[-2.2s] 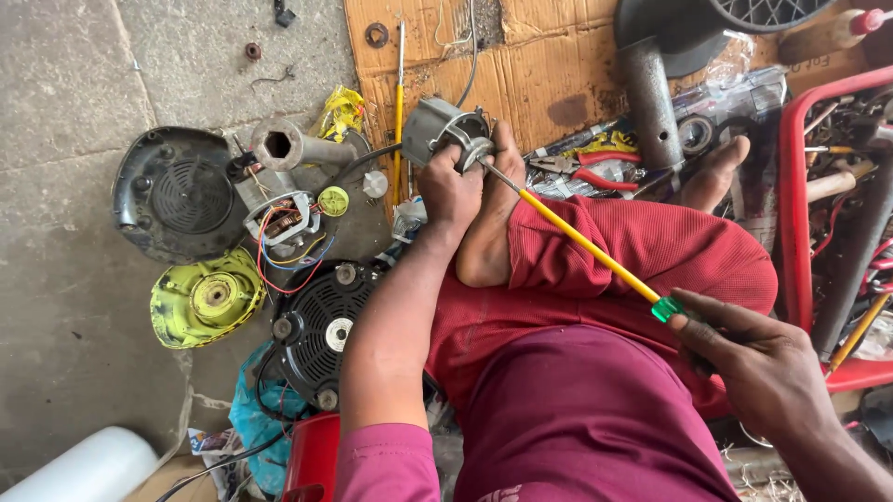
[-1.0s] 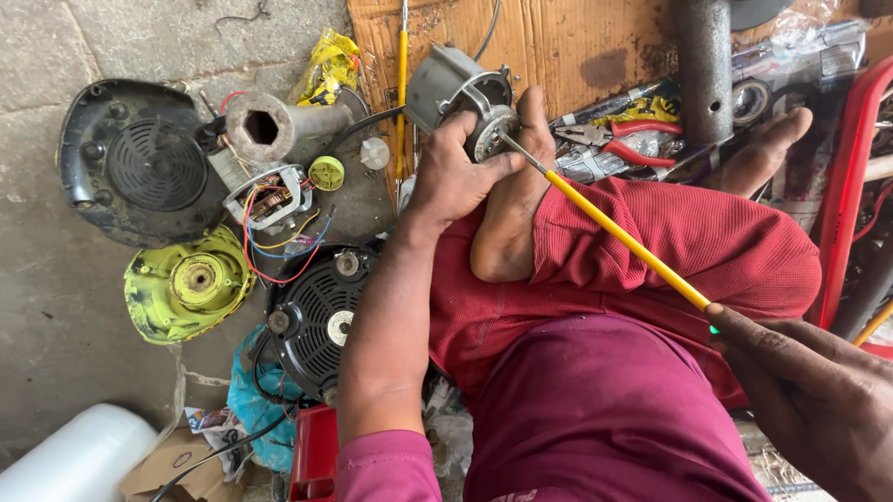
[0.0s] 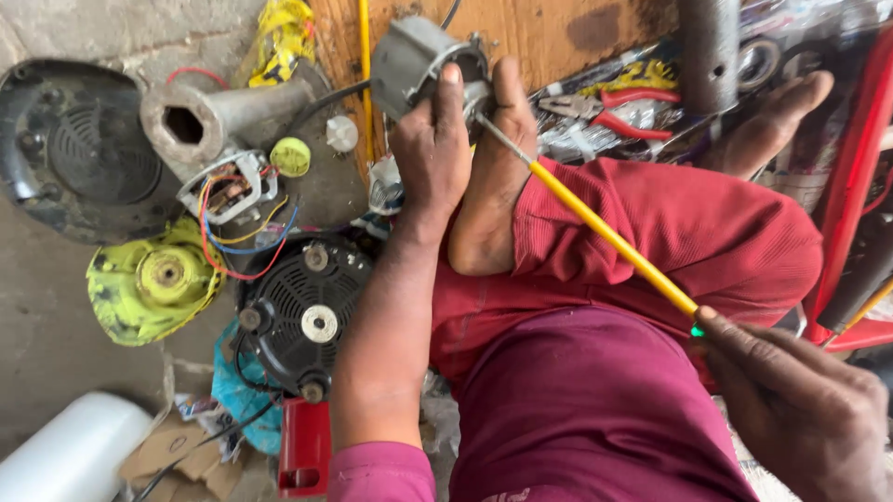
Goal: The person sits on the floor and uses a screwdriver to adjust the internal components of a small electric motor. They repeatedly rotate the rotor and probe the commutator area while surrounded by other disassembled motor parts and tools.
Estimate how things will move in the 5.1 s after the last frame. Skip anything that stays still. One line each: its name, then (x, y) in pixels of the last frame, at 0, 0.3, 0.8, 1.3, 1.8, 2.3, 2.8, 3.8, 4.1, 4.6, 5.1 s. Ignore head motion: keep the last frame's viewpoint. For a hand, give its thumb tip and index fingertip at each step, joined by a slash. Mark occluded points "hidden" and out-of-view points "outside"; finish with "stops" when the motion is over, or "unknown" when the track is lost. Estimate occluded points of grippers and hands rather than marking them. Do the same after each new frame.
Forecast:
long yellow screwdriver with green handle: (628, 252) (625, 245) (623, 245) (623, 239) (651, 257) (615, 243) (618, 246) (622, 245) (623, 248) (606, 260) (618, 267)
small grey electric motor: (426, 70) (423, 64) (420, 54) (423, 48) (427, 76) (406, 64) (417, 62) (419, 68) (418, 68) (407, 78) (406, 70)
left hand: (453, 78)/(474, 95) (449, 74)/(470, 82) (444, 69)/(468, 94) (447, 71)/(458, 68) (447, 71)/(466, 88) (424, 61)/(447, 59) (432, 60)/(462, 80) (427, 65)/(461, 99) (427, 65)/(456, 77) (425, 70)/(446, 77) (422, 62)/(443, 76)
right hand: (710, 351)/(716, 311) (705, 338)/(706, 306) (704, 342)/(713, 300) (722, 312)/(687, 298) (752, 357)/(760, 313) (699, 348)/(699, 298) (687, 333)/(697, 303) (703, 343)/(704, 299) (715, 347)/(705, 302) (702, 318)/(676, 301) (706, 377)/(710, 328)

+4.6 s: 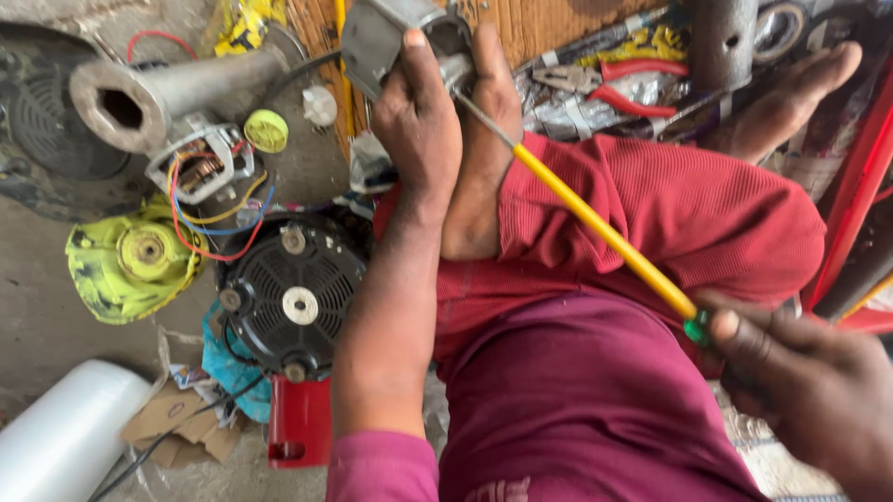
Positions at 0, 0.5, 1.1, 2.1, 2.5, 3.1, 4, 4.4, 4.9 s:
long yellow screwdriver with green handle: (619, 245) (629, 259) (601, 240) (601, 260) (595, 257) (619, 261) (611, 226) (621, 248) (600, 226)
small grey electric motor: (400, 49) (398, 40) (405, 24) (399, 40) (396, 36) (386, 46) (377, 34) (385, 34) (364, 42)
left hand: (419, 39)/(444, 45) (414, 30)/(441, 44) (416, 18)/(444, 31) (424, 24)/(445, 34) (419, 35)/(444, 46) (417, 38)/(438, 56) (400, 8)/(422, 18) (397, 22)/(426, 60) (378, 27)/(407, 26)
right hand: (721, 313)/(694, 292) (721, 379)/(729, 328) (679, 357)/(679, 315) (688, 376)/(683, 332) (700, 328)/(683, 304) (709, 377)/(707, 338) (724, 292)/(686, 282) (716, 357)/(711, 317) (720, 295)/(699, 268)

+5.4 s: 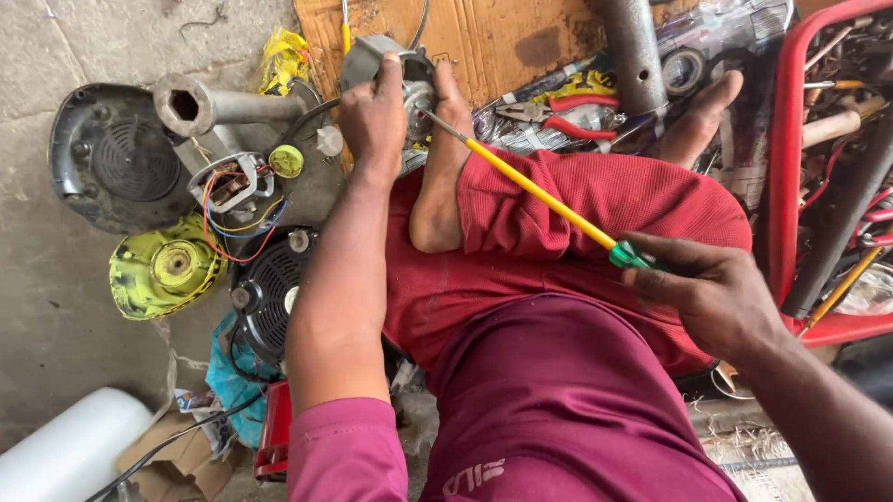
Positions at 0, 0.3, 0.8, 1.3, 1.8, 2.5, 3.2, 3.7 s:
long yellow screwdriver with green handle: (558, 208) (541, 195) (546, 202) (546, 203) (545, 206) (575, 202) (569, 214) (569, 218)
small grey electric motor: (385, 74) (381, 72) (367, 62) (378, 67) (381, 67) (412, 93) stops
left hand: (389, 54)/(408, 95) (395, 51)/(408, 81) (386, 52)/(409, 74) (381, 51)/(402, 88) (384, 55)/(405, 87) (413, 74)/(419, 106) (408, 73)/(417, 96) (408, 76)/(422, 90)
right hand: (640, 275)/(633, 236) (621, 266)/(606, 231) (625, 247)/(618, 229) (614, 278)/(613, 240) (611, 284)/(610, 246) (642, 279)/(638, 250) (629, 289)/(623, 262) (632, 294)/(625, 264)

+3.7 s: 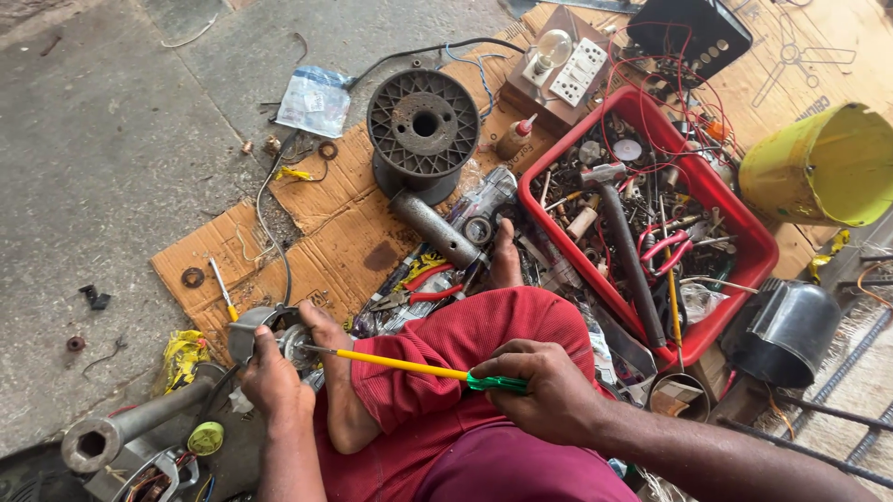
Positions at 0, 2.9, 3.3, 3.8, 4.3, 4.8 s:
long yellow screwdriver with green handle: (416, 368) hidden (432, 290) (407, 307) stops
small grey electric motor: (266, 336) (220, 326) stops
left hand: (257, 328)/(276, 330) (267, 325)/(260, 325) (276, 321)/(265, 314) stops

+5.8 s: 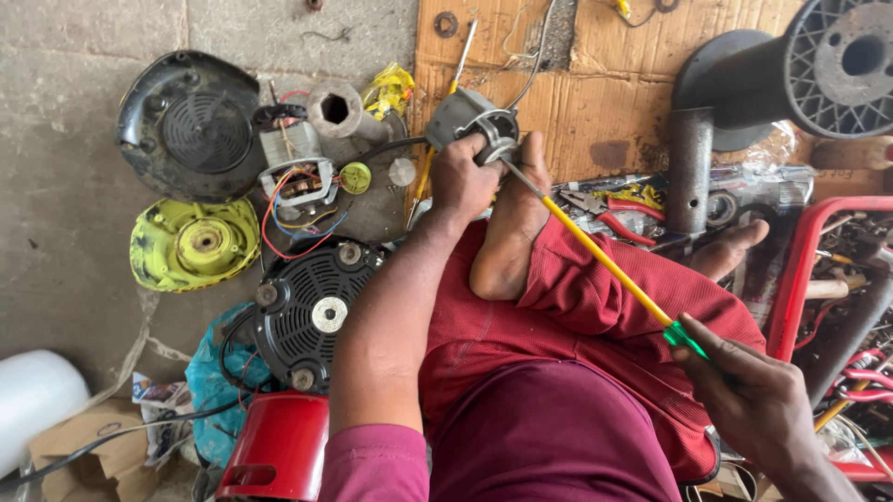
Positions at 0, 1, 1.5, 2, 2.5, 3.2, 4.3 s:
long yellow screwdriver with green handle: (615, 271) (613, 275) (628, 267) (625, 289) (624, 289) (610, 302) (637, 314)
small grey electric motor: (469, 125) (471, 127) (469, 127) (482, 129) (484, 125) (491, 131) (481, 137)
left hand: (507, 163)/(502, 148) (505, 163)/(500, 150) (506, 159)/(494, 163) (520, 131)/(512, 148) (507, 124)/(505, 142) (510, 128)/(509, 133) (501, 124)/(498, 137)
right hand: (689, 364)/(689, 321) (680, 366)/(678, 326) (703, 359)/(706, 324) (687, 384)/(678, 351) (680, 378)/(677, 345) (660, 387)/(665, 351) (696, 405)/(696, 373)

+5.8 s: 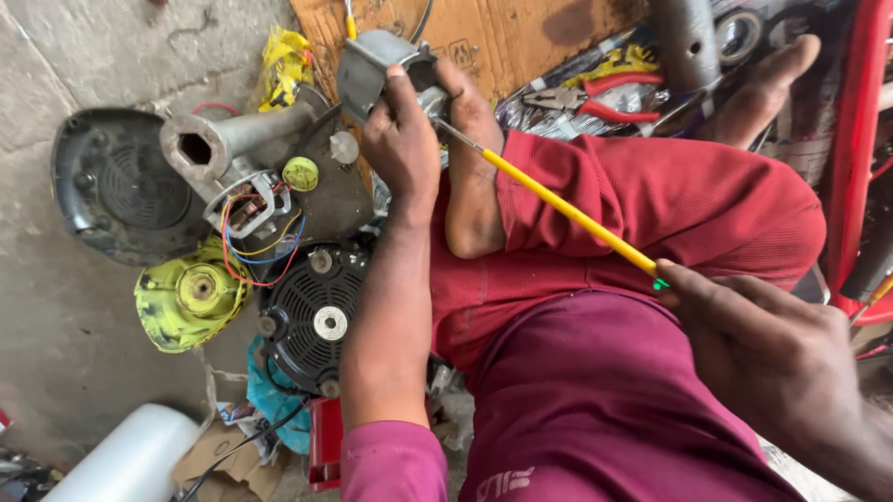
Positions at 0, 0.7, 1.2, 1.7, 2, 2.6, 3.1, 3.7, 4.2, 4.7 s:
long yellow screwdriver with green handle: (586, 222) (584, 233) (565, 241) (558, 243) (566, 242) (583, 248) (591, 253) (567, 247) (562, 253) (591, 270)
small grey electric motor: (386, 77) (391, 74) (386, 88) (378, 82) (403, 94) (434, 101) (415, 74) (399, 75) (390, 75) (398, 102)
left hand: (393, 77)/(411, 83) (401, 71)/(413, 78) (396, 84)/(410, 90) (374, 81)/(397, 82) (398, 80)/(413, 102) (434, 99)/(435, 101) (418, 67)/(425, 93) (405, 73)/(416, 84) (395, 72)/(410, 79) (403, 91)/(418, 104)
right hand: (671, 307)/(665, 268) (679, 299)/(644, 275) (648, 332)/(636, 293) (652, 303)/(630, 283) (652, 313)/(624, 280) (630, 355)/(634, 318) (653, 330)/(659, 293) (635, 335)/(634, 299) (650, 324)/(639, 301) (673, 354)/(666, 303)

